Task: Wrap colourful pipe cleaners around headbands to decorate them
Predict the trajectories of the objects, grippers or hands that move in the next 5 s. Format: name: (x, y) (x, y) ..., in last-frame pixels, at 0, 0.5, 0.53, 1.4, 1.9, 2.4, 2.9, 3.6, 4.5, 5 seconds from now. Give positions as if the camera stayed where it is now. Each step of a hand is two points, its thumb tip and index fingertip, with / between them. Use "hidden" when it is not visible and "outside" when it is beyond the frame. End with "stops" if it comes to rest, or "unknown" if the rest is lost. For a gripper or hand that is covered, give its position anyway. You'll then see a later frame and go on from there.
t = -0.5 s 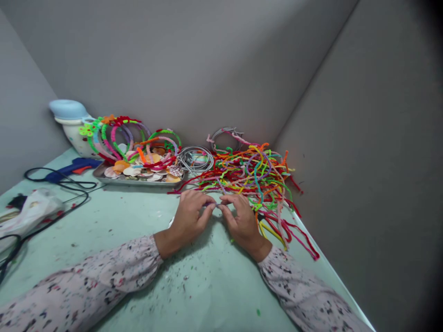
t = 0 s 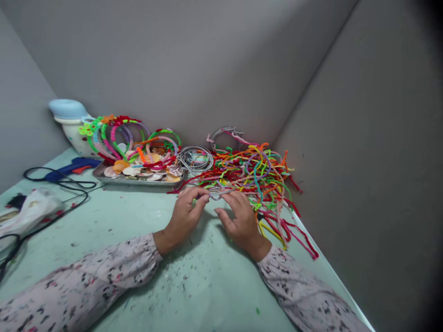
purple pipe cleaner: (215, 196) (215, 203) (215, 204) (229, 224) (238, 228) (241, 230) (243, 235) (241, 235) (247, 234) (247, 237)
thin silver headband: (212, 194) (208, 193) (208, 193) (210, 201) (214, 206) (215, 204) (216, 205) (212, 205) (217, 204) (215, 207)
left hand: (207, 197)/(209, 197) (205, 194)/(208, 195) (205, 194)/(208, 195) (208, 200)/(212, 201) (212, 205)/(218, 206) (214, 204)/(219, 203) (213, 206)/(218, 205) (210, 206)/(216, 206) (212, 208)/(217, 201) (211, 214)/(218, 204)
right hand: (219, 210)/(219, 198) (226, 211)/(220, 206) (226, 212)/(219, 206) (216, 209)/(213, 204) (213, 215)/(214, 211) (215, 212)/(212, 212) (216, 212)/(214, 219) (215, 215)/(212, 220) (223, 210)/(217, 207) (223, 207)/(219, 208)

